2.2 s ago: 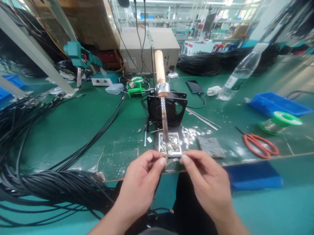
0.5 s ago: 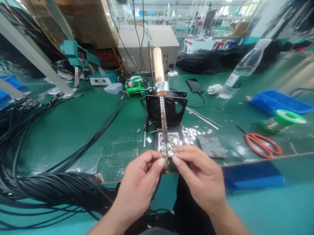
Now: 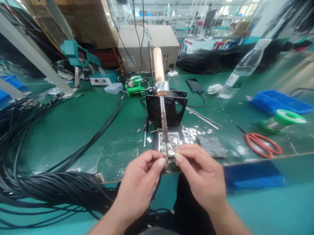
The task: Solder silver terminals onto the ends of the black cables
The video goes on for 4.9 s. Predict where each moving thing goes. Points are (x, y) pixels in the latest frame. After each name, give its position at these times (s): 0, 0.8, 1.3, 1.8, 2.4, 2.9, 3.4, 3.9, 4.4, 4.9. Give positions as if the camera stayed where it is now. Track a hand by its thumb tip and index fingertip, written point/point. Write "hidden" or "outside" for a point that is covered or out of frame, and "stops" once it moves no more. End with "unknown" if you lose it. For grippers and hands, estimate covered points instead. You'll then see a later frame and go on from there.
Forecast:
black cable: (158, 184) (157, 185) (157, 185) (157, 186) (158, 185) (158, 186) (160, 194) (161, 190) (159, 201) (157, 195)
silver terminal with thin pin: (171, 154) (169, 153) (169, 153) (169, 152) (169, 153) (170, 154) (172, 172) (176, 181) (174, 179) (171, 170)
left hand: (167, 156)/(167, 162) (166, 156)/(166, 162) (166, 156)/(166, 162) (166, 156)/(166, 162) (164, 156)/(168, 162) (165, 158)/(168, 165) (166, 174)/(168, 188) (173, 191)/(172, 189) (170, 184)/(169, 192) (170, 169)/(168, 181)
right hand: (178, 154)/(175, 156) (171, 146)/(176, 162) (171, 146)/(175, 164) (171, 146)/(175, 163) (172, 146)/(176, 164) (172, 147)/(176, 166) (174, 164)/(176, 184) (179, 173)/(184, 191) (175, 180)/(180, 194) (171, 166)/(174, 182)

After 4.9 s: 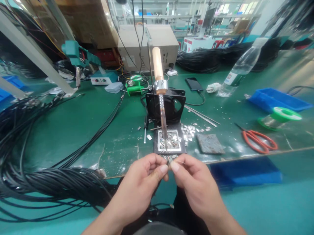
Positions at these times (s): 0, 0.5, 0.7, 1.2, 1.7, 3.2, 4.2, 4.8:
black cable: (157, 188) (152, 182) stops
silver terminal with thin pin: (170, 164) (167, 153) stops
left hand: (169, 164)/(167, 176) (170, 155)/(166, 162) (170, 154)/(166, 160) (168, 154)/(166, 162) (168, 154)/(166, 162) (168, 154)/(165, 162) (165, 153)/(164, 161) (164, 153)/(164, 161)
right hand: (170, 161)/(173, 176) (167, 154)/(166, 166) (167, 154)/(164, 164) (167, 155)/(164, 164) (168, 155)/(164, 165) (182, 152)/(180, 159) (174, 150)/(172, 154) (174, 149)/(173, 153)

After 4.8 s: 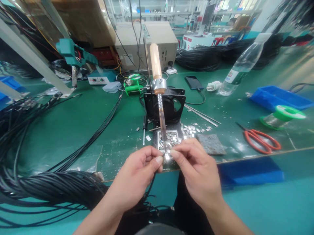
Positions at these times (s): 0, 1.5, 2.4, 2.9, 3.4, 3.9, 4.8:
black cable: (151, 184) (145, 198) (145, 195) (151, 195) (153, 190) (151, 181) (151, 180)
silver terminal with thin pin: (168, 155) (159, 171) (159, 170) (166, 172) (168, 166) (168, 154) (168, 153)
grey square pad: (211, 144) (168, 162) (201, 144) (206, 141) stops
left hand: (164, 156)/(163, 164) (159, 172)/(163, 172) (156, 173)/(158, 178) (164, 174)/(161, 180) (165, 170)/(165, 182) (163, 155)/(161, 170) (163, 152)/(160, 166)
right hand: (174, 151)/(172, 156) (174, 157)/(174, 160) (207, 141)/(209, 141) (167, 168)/(169, 184) (172, 163)/(173, 176) (171, 152)/(172, 165) (172, 149)/(171, 161)

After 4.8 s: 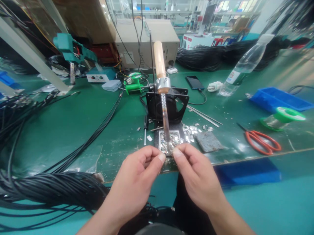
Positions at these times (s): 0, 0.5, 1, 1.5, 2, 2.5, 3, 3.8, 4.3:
black cable: (154, 181) (153, 182) (153, 183) (153, 184) (151, 185) (154, 191) (155, 195) (158, 200) (158, 191)
silver terminal with thin pin: (170, 153) (169, 153) (170, 153) (170, 153) (171, 153) (171, 169) (169, 171) (170, 172) (170, 167)
left hand: (166, 153)/(163, 167) (165, 153)/(163, 167) (166, 155)/(163, 169) (166, 154)/(163, 166) (163, 154)/(161, 167) (166, 161)/(165, 174) (165, 166)/(162, 183) (168, 170)/(166, 186) (163, 162)/(161, 181)
right hand: (175, 149)/(174, 162) (174, 149)/(174, 162) (174, 149)/(175, 163) (175, 148)/(175, 163) (177, 159)/(180, 153) (181, 172)/(180, 176) (177, 177)/(171, 176) (177, 177)/(171, 177) (181, 172)/(180, 173)

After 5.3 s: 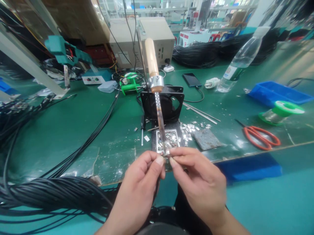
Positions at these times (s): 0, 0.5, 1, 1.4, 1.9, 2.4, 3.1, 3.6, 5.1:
black cable: (158, 185) (158, 186) (158, 186) (157, 187) (156, 186) (156, 186) (157, 184) (157, 185) (138, 191)
left hand: (162, 156)/(161, 174) (162, 155)/(161, 173) (162, 155)/(161, 173) (161, 155)/(160, 174) (162, 156)/(161, 173) (162, 157)/(161, 173) (163, 153)/(162, 171) (164, 154)/(163, 172) (166, 154)/(158, 164)
right hand: (174, 163)/(172, 166) (174, 161)/(172, 163) (173, 161)/(171, 163) (174, 162)/(172, 164) (173, 163)/(172, 164) (172, 149)/(174, 159) (169, 149)/(175, 156) (170, 151)/(174, 158) (169, 155)/(185, 171)

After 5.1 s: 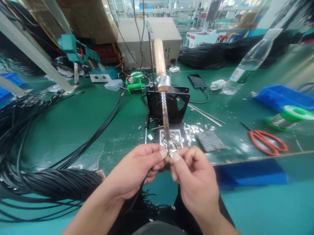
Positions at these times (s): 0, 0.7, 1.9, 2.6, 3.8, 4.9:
black cable: (141, 186) (142, 183) (142, 184) (143, 185) (145, 186) (147, 198)
silver terminal with thin pin: (171, 153) (171, 153) (170, 154) (171, 156) (171, 156) (168, 176)
left hand: (170, 152)/(162, 162) (169, 150)/(162, 160) (170, 150)/(164, 159) (173, 152)/(164, 161) (170, 152)/(163, 161) (163, 170)/(164, 180)
right hand: (173, 153)/(188, 171) (174, 154)/(188, 172) (174, 155)/(189, 175) (174, 157)/(189, 178) (174, 159)/(188, 180) (213, 142)/(218, 141)

